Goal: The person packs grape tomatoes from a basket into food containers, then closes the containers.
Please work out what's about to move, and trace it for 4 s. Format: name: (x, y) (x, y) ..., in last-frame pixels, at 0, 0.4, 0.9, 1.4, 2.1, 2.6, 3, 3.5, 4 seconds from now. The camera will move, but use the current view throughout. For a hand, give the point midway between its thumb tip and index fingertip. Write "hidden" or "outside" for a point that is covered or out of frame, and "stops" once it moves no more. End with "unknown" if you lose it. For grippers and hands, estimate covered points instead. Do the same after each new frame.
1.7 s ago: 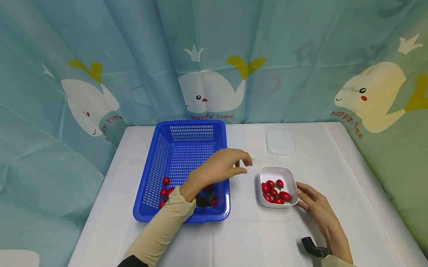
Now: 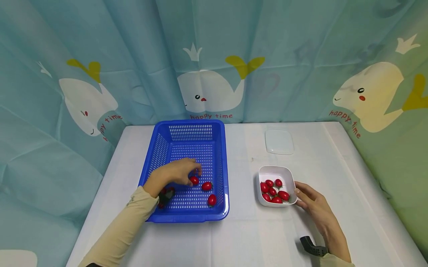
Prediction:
red grape tomato: (194, 180) (195, 180) (198, 173) (202, 165) (217, 156) (236, 159) (255, 164) (277, 176) (281, 182)
left hand: (196, 182) (193, 183) (199, 176) (202, 169) (217, 158) (235, 161) (254, 165) (277, 178) (280, 182)

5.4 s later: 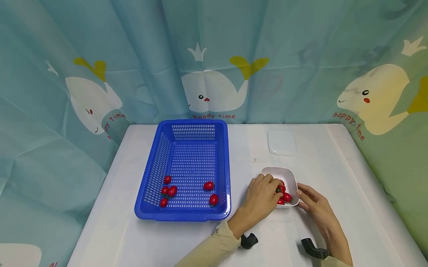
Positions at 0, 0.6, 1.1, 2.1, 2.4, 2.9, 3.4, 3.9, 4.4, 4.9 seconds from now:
red grape tomato: (209, 186) (209, 186) (209, 186) (209, 186) (209, 186) (210, 187) (210, 186) (213, 177) (217, 171) (222, 171)
left hand: (282, 191) (283, 196) (261, 193) (213, 185) (210, 186) (210, 187) (210, 186) (214, 179) (218, 172) (221, 172)

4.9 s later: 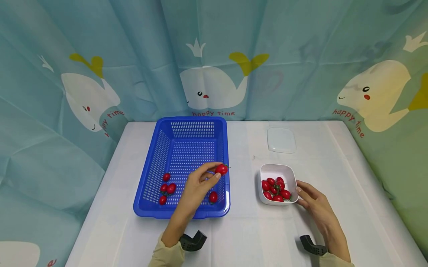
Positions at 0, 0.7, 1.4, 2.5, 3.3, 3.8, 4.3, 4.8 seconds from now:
red grape tomato: (221, 169) (242, 169) (268, 176) (272, 186) (274, 190) stops
left hand: (221, 170) (240, 169) (269, 176) (274, 187) (274, 189) (278, 196) (264, 200) (228, 195)

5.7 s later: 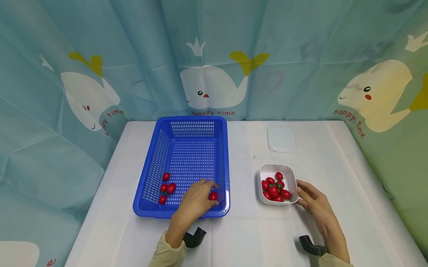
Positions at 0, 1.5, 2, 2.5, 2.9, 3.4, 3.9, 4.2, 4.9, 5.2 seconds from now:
red grape tomato: (213, 196) (213, 200) (213, 195) (211, 185) (217, 179) (228, 176) (252, 177) (266, 179) (279, 179) (284, 182)
left hand: (218, 198) (215, 205) (215, 198) (214, 188) (218, 180) (228, 176) (253, 176) (267, 178) (281, 179) (287, 182)

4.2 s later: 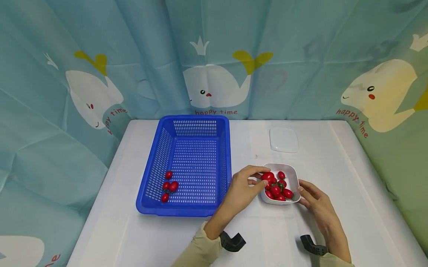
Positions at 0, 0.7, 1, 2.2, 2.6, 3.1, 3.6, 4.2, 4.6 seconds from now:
red grape tomato: (268, 178) (281, 178) (287, 181) (285, 189) stops
left hand: (269, 177) (283, 178) (289, 181) (289, 192) (284, 201) (247, 195) (206, 186) (178, 178) (174, 179)

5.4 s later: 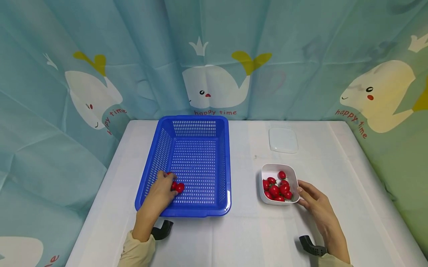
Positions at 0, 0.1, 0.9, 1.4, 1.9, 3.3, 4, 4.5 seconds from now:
small red grape tomato: (173, 186) (174, 186) (175, 189) (175, 177) (186, 171) (252, 179) (277, 183) (283, 183)
left hand: (176, 187) (176, 188) (176, 193) (177, 178) (188, 173) (252, 181) (277, 184) (283, 183)

